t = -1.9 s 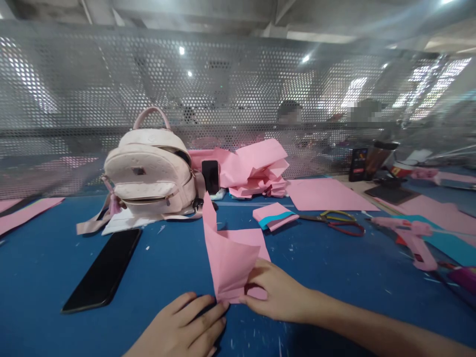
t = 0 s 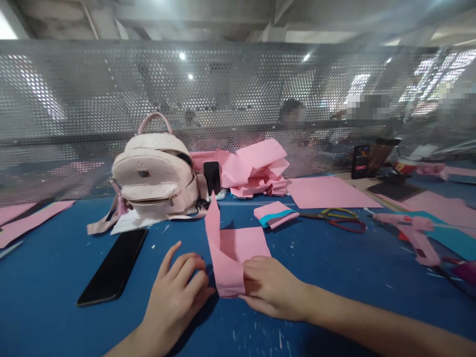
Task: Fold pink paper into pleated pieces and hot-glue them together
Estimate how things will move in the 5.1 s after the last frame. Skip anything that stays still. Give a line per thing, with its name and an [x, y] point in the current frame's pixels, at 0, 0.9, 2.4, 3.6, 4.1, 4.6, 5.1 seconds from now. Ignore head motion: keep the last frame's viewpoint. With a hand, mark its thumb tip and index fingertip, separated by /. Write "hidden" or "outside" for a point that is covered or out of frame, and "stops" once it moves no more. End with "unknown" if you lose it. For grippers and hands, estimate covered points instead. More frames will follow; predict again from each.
pink paper sheet with pleats: [234, 258] [250, 233] [219, 265] [229, 253] [226, 255] [222, 269] [221, 273]
left hand: [212, 279]/[208, 286] [229, 258]/[225, 262] [224, 256]/[216, 256] [211, 221]/[218, 222] [208, 217]/[220, 216] [221, 254]/[215, 257] [225, 262]/[224, 266]
right hand: [241, 298]/[239, 293] [242, 287]/[234, 274] [225, 241]/[227, 243] [220, 219]/[218, 222] [221, 215]/[220, 220] [221, 245]/[220, 247] [221, 252]/[223, 247]

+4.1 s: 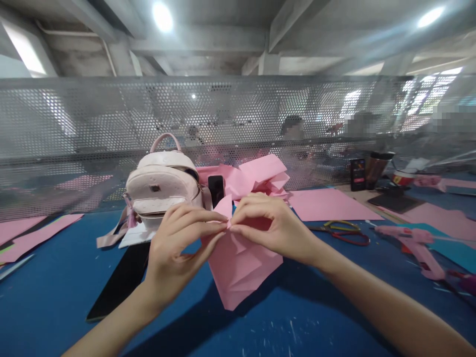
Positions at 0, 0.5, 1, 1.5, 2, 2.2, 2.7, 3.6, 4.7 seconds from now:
pink paper sheet with pleats: [238, 263] [234, 277] [233, 281] [233, 282] [231, 282] [231, 280] [233, 281] [208, 222] hidden
left hand: [221, 229]/[231, 228] [232, 263]/[227, 266] [236, 270]/[234, 275] [234, 270]/[239, 273] [233, 270]/[233, 277] [233, 264]/[230, 275] [234, 263]/[221, 274] [212, 213]/[199, 234] unknown
right hand: [232, 227]/[231, 231] [233, 254]/[231, 256] [233, 260]/[233, 256] [232, 260]/[230, 257] [232, 263]/[233, 258] [230, 265]/[232, 254] [226, 260]/[230, 250] [216, 251]/[219, 240] [427, 256]/[433, 258]

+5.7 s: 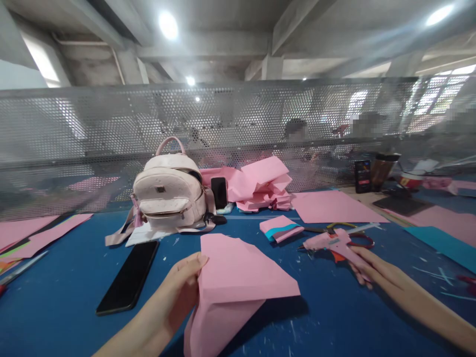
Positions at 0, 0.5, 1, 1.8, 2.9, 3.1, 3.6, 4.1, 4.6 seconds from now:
pink paper sheet with pleats: [234, 288] [228, 272] [221, 261] [204, 238] [194, 255] [199, 270] [209, 264] [208, 263] [215, 267]
left hand: [211, 253]/[223, 255] [205, 240]/[216, 238] [201, 234]/[201, 241] [210, 217]/[210, 226] [200, 220]/[219, 215] [201, 225]/[210, 227] [198, 225]/[203, 232] [199, 231]/[207, 235] [207, 240]/[210, 247]
right hand: [354, 256]/[341, 257] [357, 258]/[346, 251] [357, 296]/[337, 270] [216, 230]/[205, 217] [221, 234]/[212, 240] [222, 232]/[212, 236] [226, 235]/[219, 226] [228, 232]/[224, 234] [227, 238]/[225, 241]

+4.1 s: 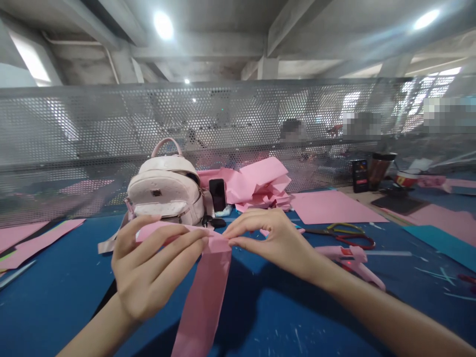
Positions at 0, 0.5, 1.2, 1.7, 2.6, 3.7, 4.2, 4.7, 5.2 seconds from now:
pink paper sheet with pleats: [209, 278] [216, 282] [224, 279] [229, 279] [221, 279] [208, 283] [207, 282] [216, 277] [210, 282]
left hand: [198, 241]/[207, 245] [207, 251]/[210, 259] [210, 249]/[217, 256] [211, 271]/[219, 268] [202, 250]/[212, 255] [196, 251]/[208, 256] [199, 251]/[208, 255] [209, 263]/[217, 266] [214, 248]/[223, 249]
right hand: [229, 241]/[225, 242] [229, 247]/[226, 251] [229, 247]/[229, 249] [236, 247]/[232, 252] [230, 251]/[227, 245] [229, 253]/[229, 253] [230, 252]/[229, 253] [225, 255]/[223, 252] [231, 248]/[228, 254]

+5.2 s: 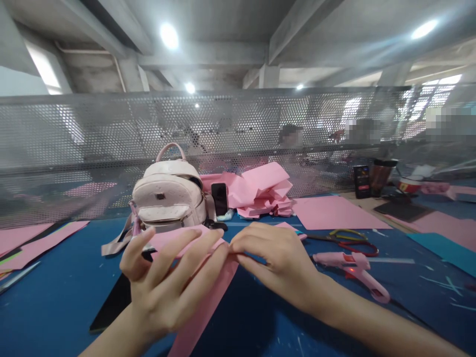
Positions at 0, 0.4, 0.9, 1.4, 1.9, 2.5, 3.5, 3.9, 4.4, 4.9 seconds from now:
pink paper sheet with pleats: [213, 284] [203, 280] [220, 282] [221, 283] [218, 284] [217, 278] [219, 288] [221, 292] [219, 305] [220, 298]
left hand: [218, 251]/[227, 251] [211, 235]/[164, 199] [209, 234]/[193, 193] [214, 244]/[213, 249] [211, 241]/[214, 248] [201, 236]/[206, 242] [204, 241]/[224, 231] [204, 242]/[224, 235] [210, 245]/[212, 257] [201, 250]/[213, 261]
right hand: [234, 251]/[231, 257] [231, 251]/[231, 255] [234, 246]/[232, 251] [237, 239]/[235, 243] [235, 251]/[232, 249] [239, 247]/[234, 243] [238, 247]/[233, 248] [235, 250]/[231, 252] [230, 265]/[225, 266] [230, 265]/[228, 262]

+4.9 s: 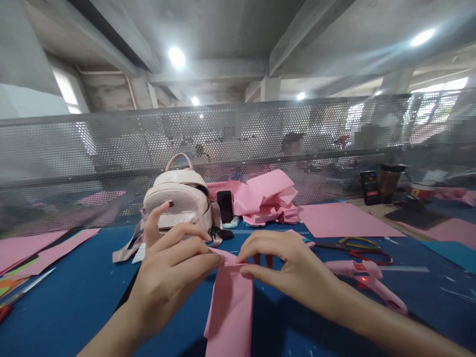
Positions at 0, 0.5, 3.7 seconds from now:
pink paper sheet with pleats: [231, 299] [226, 295] [230, 269]
left hand: [212, 254]/[224, 263] [207, 252]/[221, 262] [209, 243]/[219, 253]

